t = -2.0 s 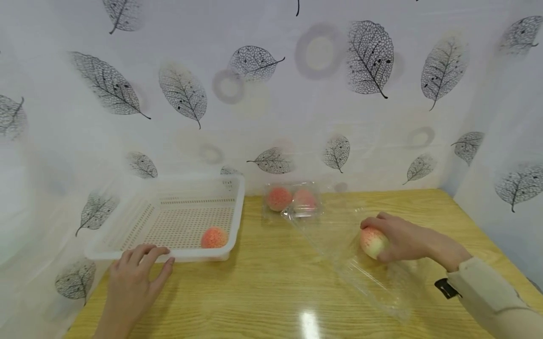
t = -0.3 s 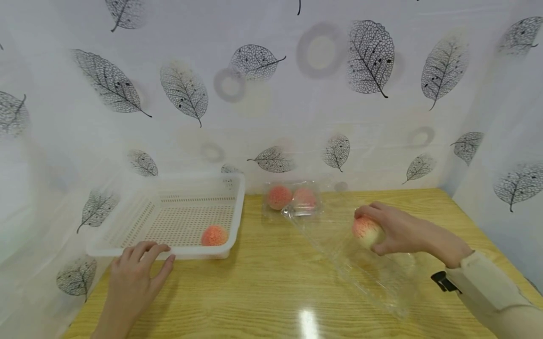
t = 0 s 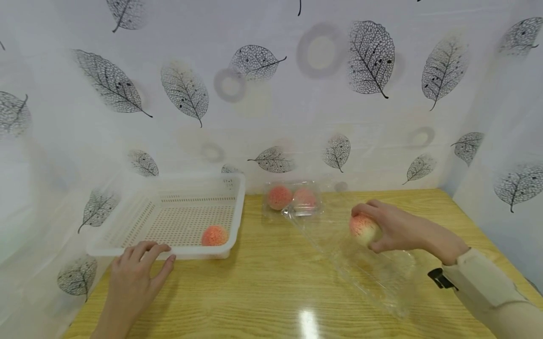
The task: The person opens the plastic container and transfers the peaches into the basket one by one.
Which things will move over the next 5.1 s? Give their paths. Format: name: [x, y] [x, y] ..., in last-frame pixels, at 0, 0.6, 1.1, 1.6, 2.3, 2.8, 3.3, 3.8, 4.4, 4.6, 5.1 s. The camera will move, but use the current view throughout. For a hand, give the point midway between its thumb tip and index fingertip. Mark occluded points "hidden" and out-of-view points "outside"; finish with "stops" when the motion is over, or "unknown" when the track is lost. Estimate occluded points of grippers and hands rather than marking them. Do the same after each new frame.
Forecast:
yellow-pink peach: [364, 229] [354, 223] [346, 221] [338, 218] [317, 216] [307, 214] [294, 213] [284, 214] [275, 214] [272, 214] [266, 214]
right hand: [362, 233] [353, 228] [346, 225] [337, 221] [315, 220] [303, 217] [293, 216] [282, 219] [275, 218] [271, 218] [264, 219]

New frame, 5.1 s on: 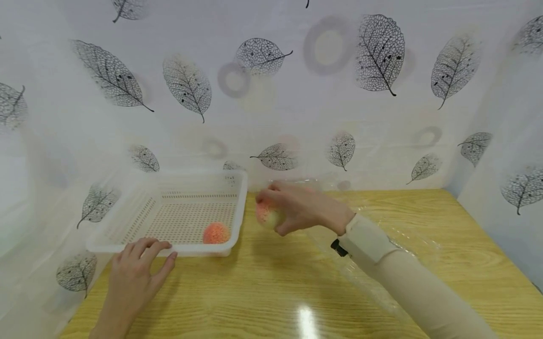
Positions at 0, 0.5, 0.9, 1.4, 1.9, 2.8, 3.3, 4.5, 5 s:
yellow-pink peach: [269, 213] [262, 211] [249, 211] [232, 209] [216, 211] [194, 217] [183, 218] [182, 234] [186, 234]
right hand: [267, 218] [259, 215] [247, 214] [228, 214] [212, 215] [190, 221] [180, 223] [179, 240] [185, 237]

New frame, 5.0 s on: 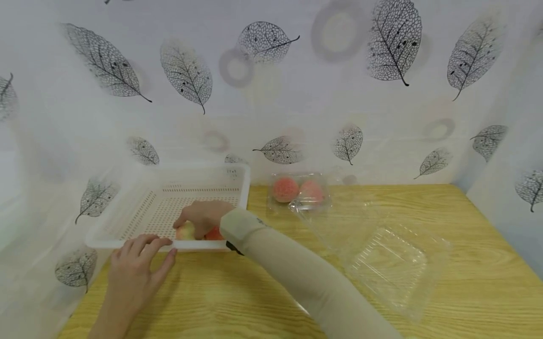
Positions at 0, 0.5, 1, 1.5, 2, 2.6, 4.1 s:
yellow-pink peach: [187, 231] [191, 229] [196, 225] stops
right hand: [186, 233] [192, 229] [206, 212] [228, 211] [274, 207] [322, 198] [386, 218]

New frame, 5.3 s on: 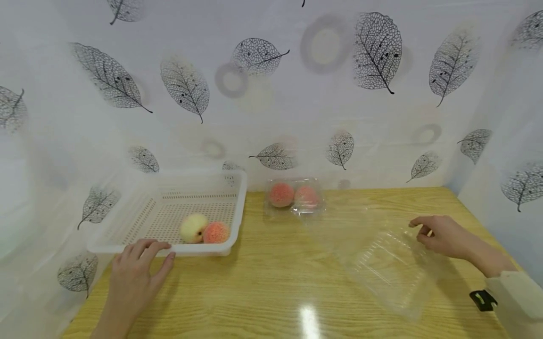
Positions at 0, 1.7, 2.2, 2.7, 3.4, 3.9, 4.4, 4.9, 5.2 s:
open clear plastic clamshell container: [372, 250] hidden hidden [434, 237] stops

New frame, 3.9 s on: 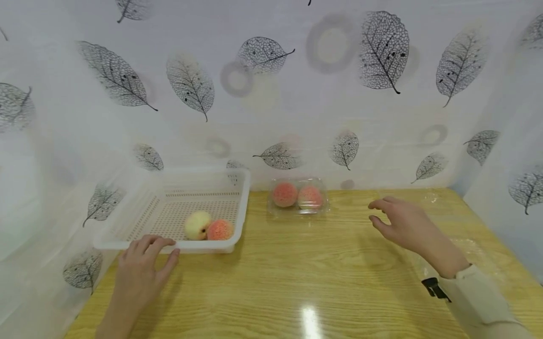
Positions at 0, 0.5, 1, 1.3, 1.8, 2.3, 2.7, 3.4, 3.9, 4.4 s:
clear plastic container with two peaches: [298, 198] [298, 198] [298, 198] [298, 198] [298, 198] [298, 198] [298, 198] [298, 199] [301, 202] [304, 209]
right hand: [370, 217] [353, 219] [334, 208] [330, 199] [331, 191] [328, 191] [322, 197] [323, 201] [327, 204] [331, 211]

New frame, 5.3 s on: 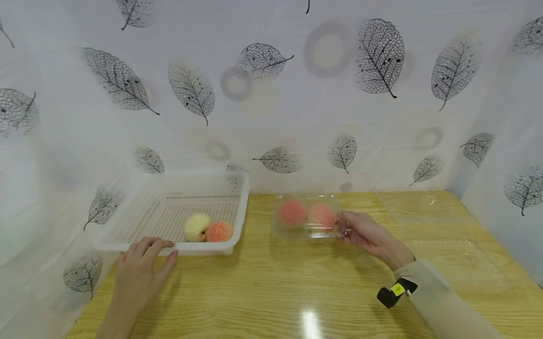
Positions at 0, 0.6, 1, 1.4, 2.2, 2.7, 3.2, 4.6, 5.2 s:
clear plastic container with two peaches: [307, 217] [309, 225] [313, 233] [312, 236] [312, 239] [311, 239] [311, 237] [318, 238] [317, 237]
right hand: [335, 219] [340, 226] [344, 233] [345, 238] [345, 232] [345, 235] [348, 231] [348, 231] [344, 226]

